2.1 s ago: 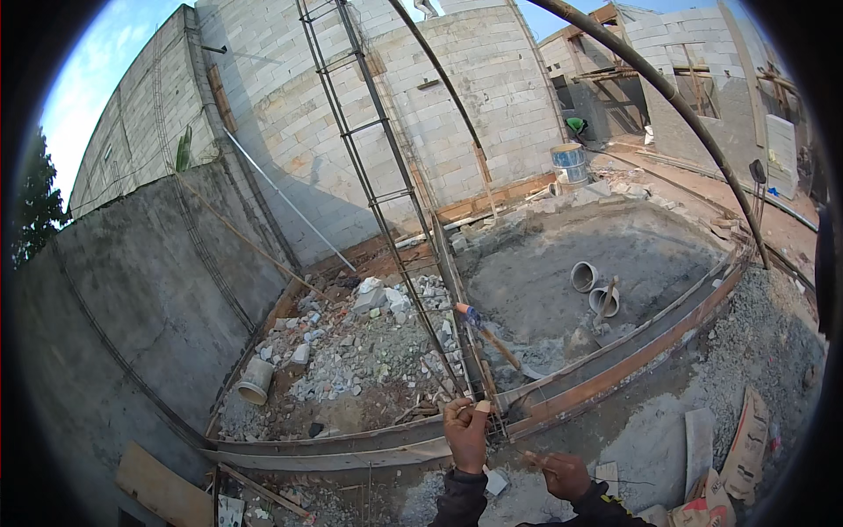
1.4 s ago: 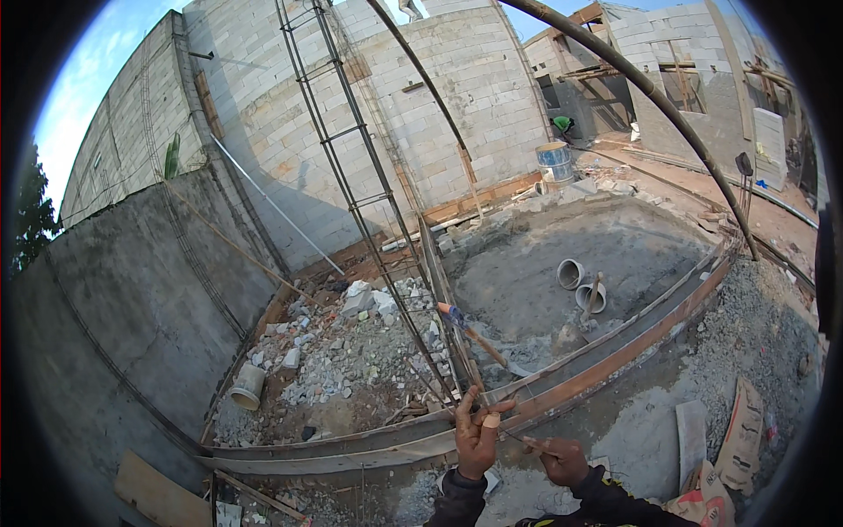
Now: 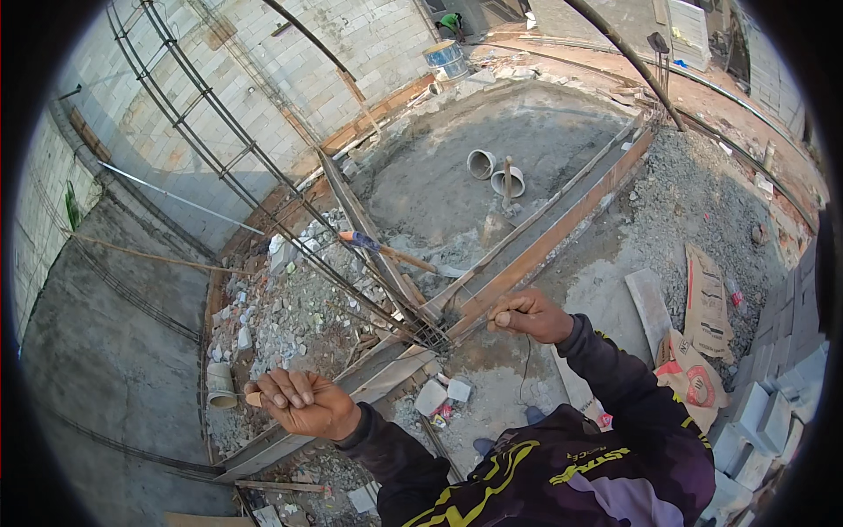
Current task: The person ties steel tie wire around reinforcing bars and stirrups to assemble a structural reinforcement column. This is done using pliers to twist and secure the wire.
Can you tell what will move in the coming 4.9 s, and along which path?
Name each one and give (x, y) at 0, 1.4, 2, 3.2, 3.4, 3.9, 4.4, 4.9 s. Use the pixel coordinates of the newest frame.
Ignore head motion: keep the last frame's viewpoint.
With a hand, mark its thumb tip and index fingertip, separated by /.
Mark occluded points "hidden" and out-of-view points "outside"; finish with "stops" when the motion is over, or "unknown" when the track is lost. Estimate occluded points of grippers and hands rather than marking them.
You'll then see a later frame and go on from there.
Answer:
thin steel tie wire: (382, 358) (386, 409) (416, 418) (423, 402) (430, 387) (433, 393) (409, 429) (387, 483)
left hand: (259, 397)/(258, 388) (268, 448)/(271, 445) (317, 466)/(310, 470) (269, 457)/(260, 446) (251, 468)/(242, 456) (261, 486)/(254, 478) (292, 517)/(284, 507) outside
right hand: (495, 323)/(485, 329) (507, 333)/(505, 341) (497, 360)/(480, 365) (525, 350)/(519, 350) (559, 308)/(557, 308) (562, 267)/(562, 278) (519, 227)/(517, 240) (476, 389)/(482, 381)

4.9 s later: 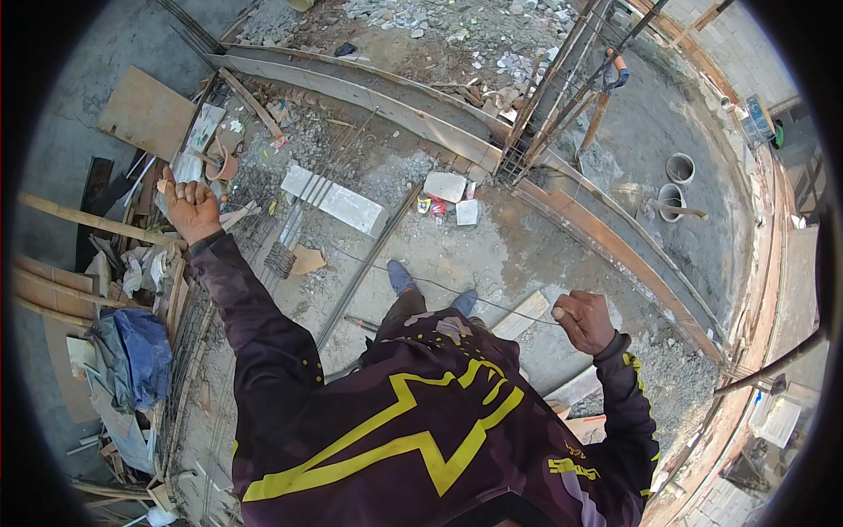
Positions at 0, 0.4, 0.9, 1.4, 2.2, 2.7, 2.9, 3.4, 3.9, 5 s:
thin steel tie wire: (395, 273) (393, 234) (429, 223) (335, 230) (274, 339) (304, 294) (302, 272) (286, 281) (252, 231) (217, 214)
left hand: (165, 182)/(166, 169) (175, 200)/(175, 187) (284, 210)/(298, 199) (243, 279)/(249, 266) (261, 444)/(254, 438) (280, 397)/(271, 388) (261, 377)/(253, 366) (196, 348)/(181, 337) (181, 278)/(172, 266) (180, 229)/(175, 216)
right hand: (557, 310)/(565, 311) (555, 273)/(556, 280) (668, 210)/(640, 196) (442, 120)/(449, 123) (289, 224)/(307, 224) (276, 133)/(267, 144) (304, 102)/(296, 114) (333, 214)/(356, 223) (296, 159)/(302, 176) (234, 206)/(245, 216)

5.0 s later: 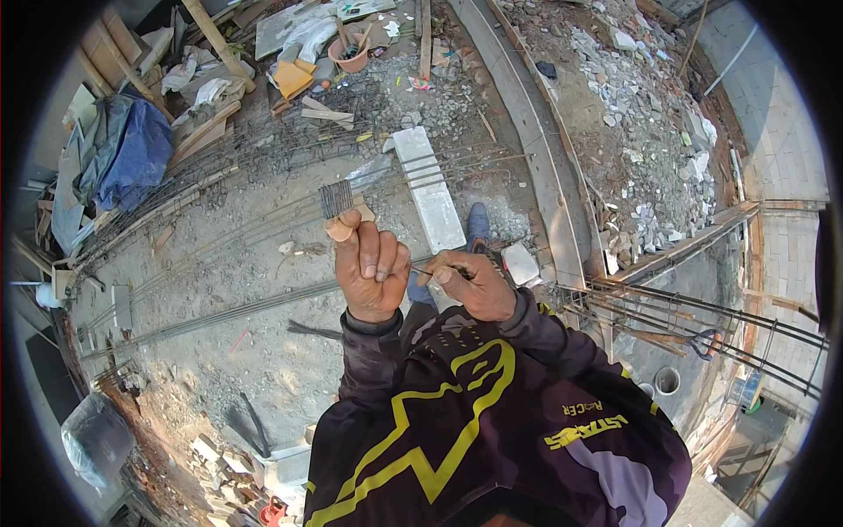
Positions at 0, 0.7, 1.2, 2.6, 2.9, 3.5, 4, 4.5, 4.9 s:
thin steel tie wire: (416, 269) (492, 148) (492, 253) (510, 179) (503, 176) stops
left hand: (340, 230)/(349, 210) (429, 99)/(458, 123) (467, 262)/(458, 263) (459, 189)/(451, 159) (458, 188)/(451, 157) (449, 180)/(448, 153) (482, 165)/(481, 163) stops
right hand: (439, 271)/(433, 279) (500, 151)/(498, 173) (515, 235)/(517, 234) (507, 171)/(508, 180) (504, 166)/(503, 167) stops

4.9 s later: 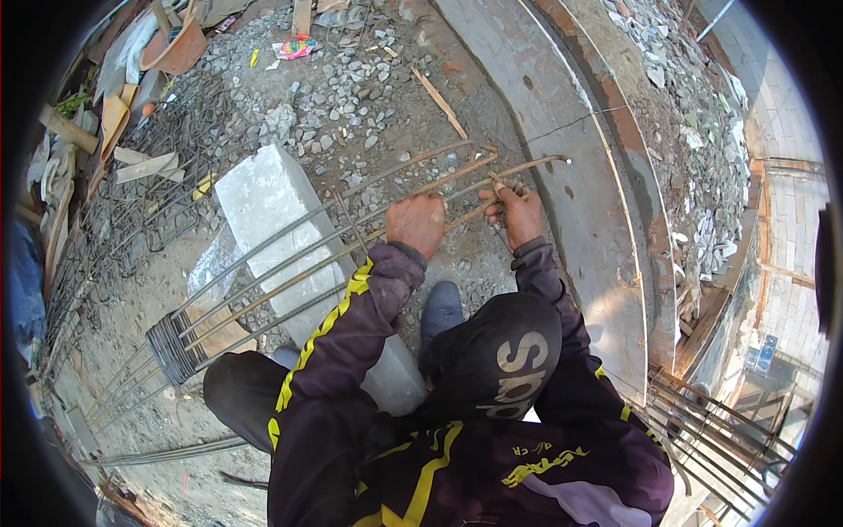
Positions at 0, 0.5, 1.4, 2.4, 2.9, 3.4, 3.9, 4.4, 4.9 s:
thin steel tie wire: (501, 220) (502, 234) (508, 223) (408, 313) (390, 305) (382, 283) (381, 283) (386, 286) (377, 270)
long rebar with rusty hooked end: (314, 302) (301, 308) stops
left hand: (437, 211)/(431, 209) (367, 213)/(363, 200) (381, 280)/(366, 265) (393, 302)/(400, 288) (363, 280)/(347, 260) (382, 275)/(360, 261) (379, 274)/(367, 261) (379, 271)/(376, 271) (374, 283)/(373, 271)
right hand: (500, 187)/(494, 185) (502, 186)/(498, 189) (510, 188)/(505, 185) (425, 322)/(418, 332) (406, 307)/(398, 314) (387, 287)/(379, 294) (386, 286)/(374, 289) (404, 301)/(397, 298) (405, 289)/(372, 252)

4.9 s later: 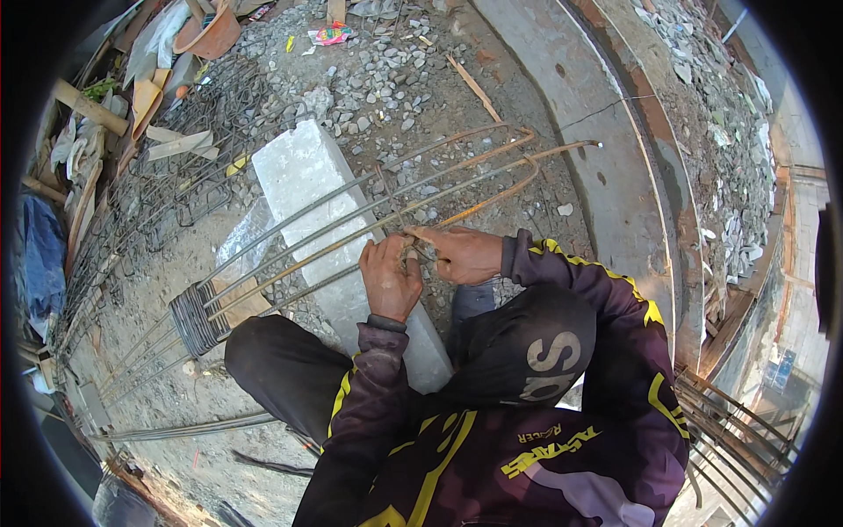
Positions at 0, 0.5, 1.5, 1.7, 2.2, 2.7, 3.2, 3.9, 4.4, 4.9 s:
left hand: (409, 256)/(409, 244) (414, 252)/(412, 246) (412, 244)/(413, 238) (409, 237)/(407, 232) (412, 247)/(417, 236) stops
right hand: (440, 262)/(408, 223) (430, 248)/(408, 230) (458, 224)/(441, 198) (447, 218)/(440, 203) (460, 238)/(453, 221) (441, 250)/(427, 222) (425, 245)/(406, 231) (448, 256)/(452, 252) (457, 262)/(451, 254) (447, 234)/(457, 244)

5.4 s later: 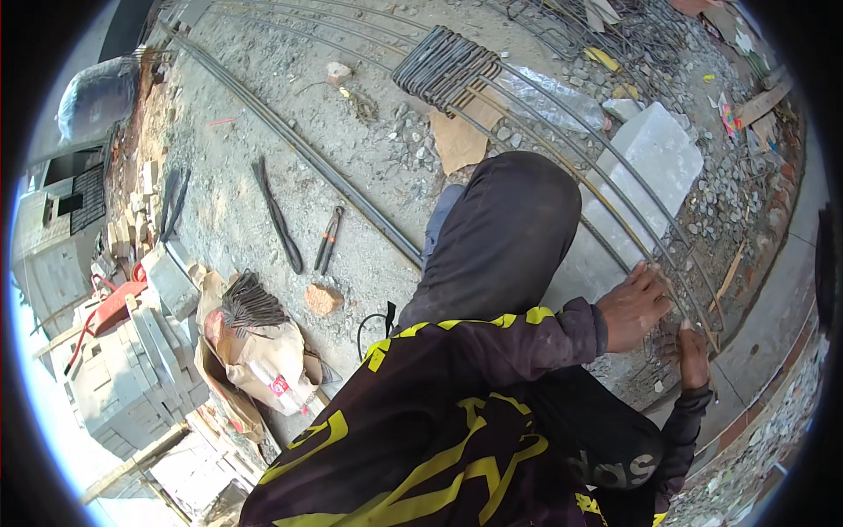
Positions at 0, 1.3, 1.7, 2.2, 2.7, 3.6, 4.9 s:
thin steel tie wire: (669, 303) (659, 307) stops
pliers with black and orange handles: (328, 238) (317, 195) (766, 216) (654, 371) (648, 357) (631, 361) (630, 366)
left hand: (647, 317)/(669, 298) (327, 193)/(310, 178) (767, 250)/(782, 209) (706, 273)/(693, 232) (696, 267)/(682, 256) (689, 279)/(685, 252) (692, 274)/(690, 257)
right hand: (686, 320)/(665, 328) (737, 293)/(734, 269) (710, 269)/(737, 254) (650, 404)/(651, 392) (649, 396)/(647, 381) (620, 390)/(625, 393) (622, 412)/(631, 399)

